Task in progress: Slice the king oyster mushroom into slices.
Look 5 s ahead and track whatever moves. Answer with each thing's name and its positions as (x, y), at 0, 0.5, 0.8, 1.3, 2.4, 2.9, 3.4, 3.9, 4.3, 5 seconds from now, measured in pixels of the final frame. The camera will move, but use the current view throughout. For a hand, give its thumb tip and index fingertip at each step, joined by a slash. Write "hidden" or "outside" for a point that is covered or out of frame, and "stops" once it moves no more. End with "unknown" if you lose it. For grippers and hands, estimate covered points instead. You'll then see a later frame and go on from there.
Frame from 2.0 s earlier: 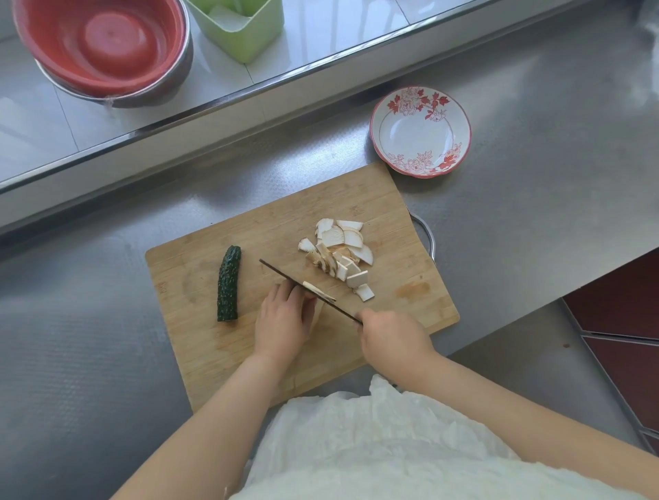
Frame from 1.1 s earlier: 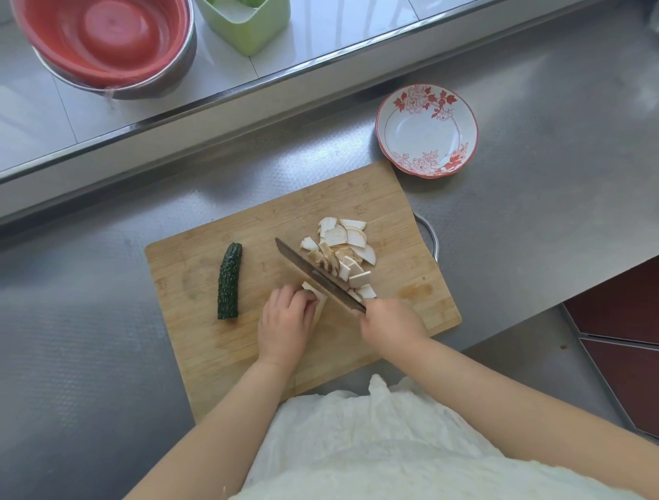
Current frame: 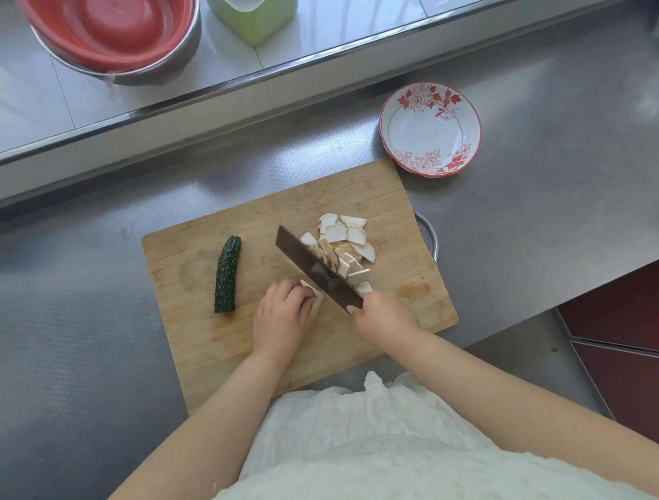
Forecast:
kitchen cleaver: (321, 271) (312, 294) (310, 289) (318, 271) (297, 284) (314, 277) (304, 292) (297, 285) (311, 282) (297, 288)
right hand: (351, 304)/(360, 312) (366, 326)/(360, 324) (365, 323)/(361, 325) (348, 304)/(356, 310) (359, 320)/(352, 319) (352, 308)/(359, 315) (359, 324)/(358, 326) (357, 320)/(351, 322) (353, 307)/(359, 312) (361, 326)/(354, 328)

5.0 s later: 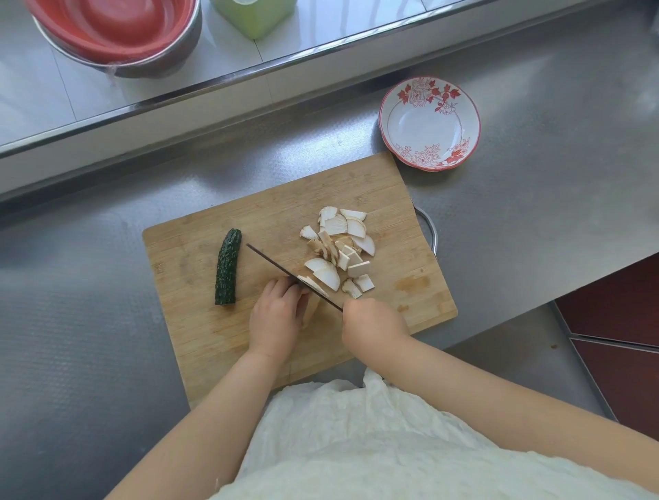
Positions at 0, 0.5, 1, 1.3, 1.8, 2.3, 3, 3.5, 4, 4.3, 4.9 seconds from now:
kitchen cleaver: (298, 279) (317, 264) (301, 282) (299, 283) (295, 277) (317, 270) (296, 281) (317, 271) (301, 288) (296, 284) (302, 282)
right hand: (361, 317)/(354, 319) (342, 297)/(353, 306) (352, 315)/(351, 318) (358, 317)/(352, 321) (352, 311)/(347, 312) (350, 302)/(359, 313) (355, 319)/(350, 322) (348, 304)/(359, 315) (355, 321)/(354, 326) (358, 322)/(350, 324) (349, 315)/(351, 321)

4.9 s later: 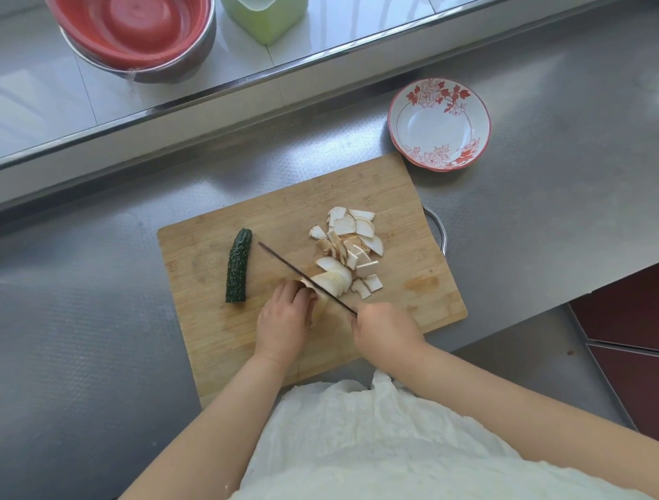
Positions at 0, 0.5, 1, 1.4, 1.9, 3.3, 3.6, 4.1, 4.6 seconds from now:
right hand: (357, 314)/(359, 319) (356, 319)/(354, 323) (346, 308)/(354, 316) (358, 320)/(360, 325) (357, 326)/(356, 329) (359, 326)/(355, 330) (357, 325)/(351, 326) (350, 318)/(357, 328) (355, 326)/(358, 333)

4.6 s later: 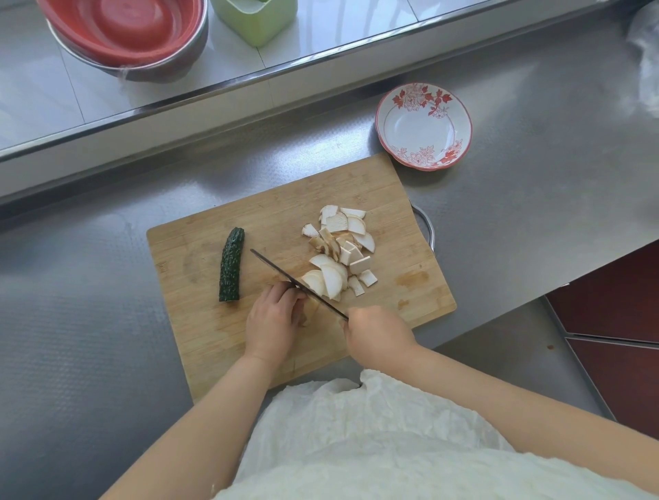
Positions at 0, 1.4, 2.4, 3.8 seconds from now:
kitchen cleaver: (302, 286) (296, 290) (311, 274) (309, 277)
right hand: (351, 320)/(353, 326) (347, 322)/(348, 326) (339, 307)/(349, 317) (337, 310)/(348, 321)

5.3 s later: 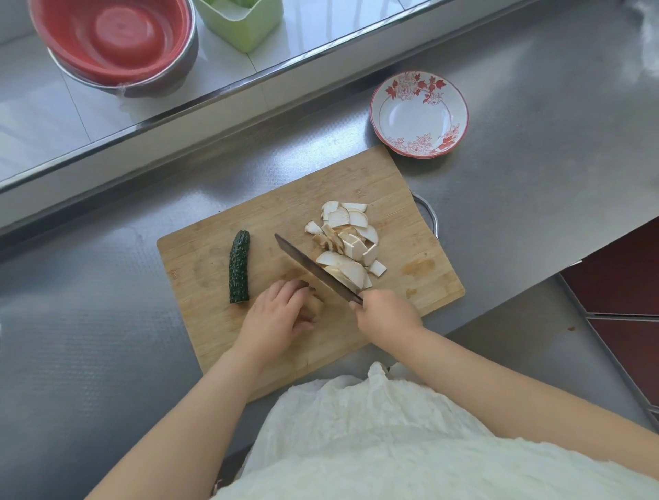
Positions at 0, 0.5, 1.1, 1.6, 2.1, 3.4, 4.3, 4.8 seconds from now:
kitchen cleaver: (321, 271) (326, 266) (320, 273) (320, 274) (311, 274) (310, 274) (321, 272) (309, 281)
king oyster mushroom piece: (309, 304) (301, 290) (297, 286) (305, 282) (306, 280) (307, 283) (308, 296) (302, 287)
left hand: (310, 326)/(306, 293) (310, 285)/(289, 275) (302, 284)/(287, 270) (310, 284)/(302, 290) (309, 285)/(303, 287) (308, 291)/(306, 289) (303, 287)/(295, 280) (301, 291)/(295, 290)

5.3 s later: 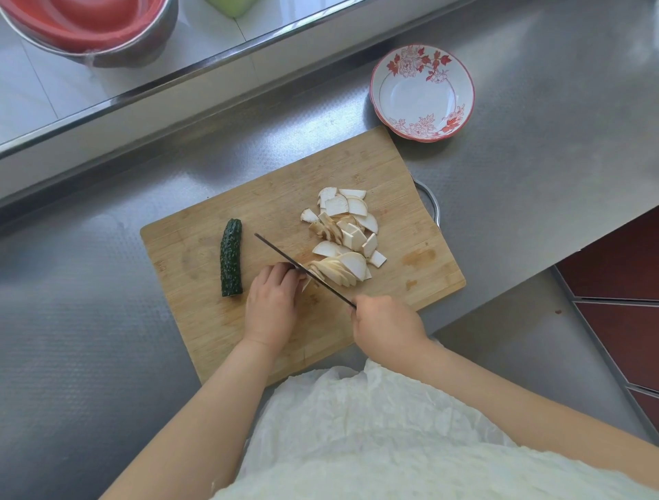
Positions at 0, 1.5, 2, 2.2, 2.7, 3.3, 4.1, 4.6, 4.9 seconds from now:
kitchen cleaver: (308, 272) (296, 266) (300, 252) (303, 266) (295, 273) (295, 259) (294, 275) (287, 267) (296, 265)
right hand: (353, 303)/(357, 310) (343, 296)/(347, 304) (331, 287)/(337, 294) (341, 298)/(345, 304) (351, 309)/(348, 309) (329, 291)/(336, 298) (349, 307)/(347, 311) (332, 298)/(334, 300) (331, 297)/(338, 305)

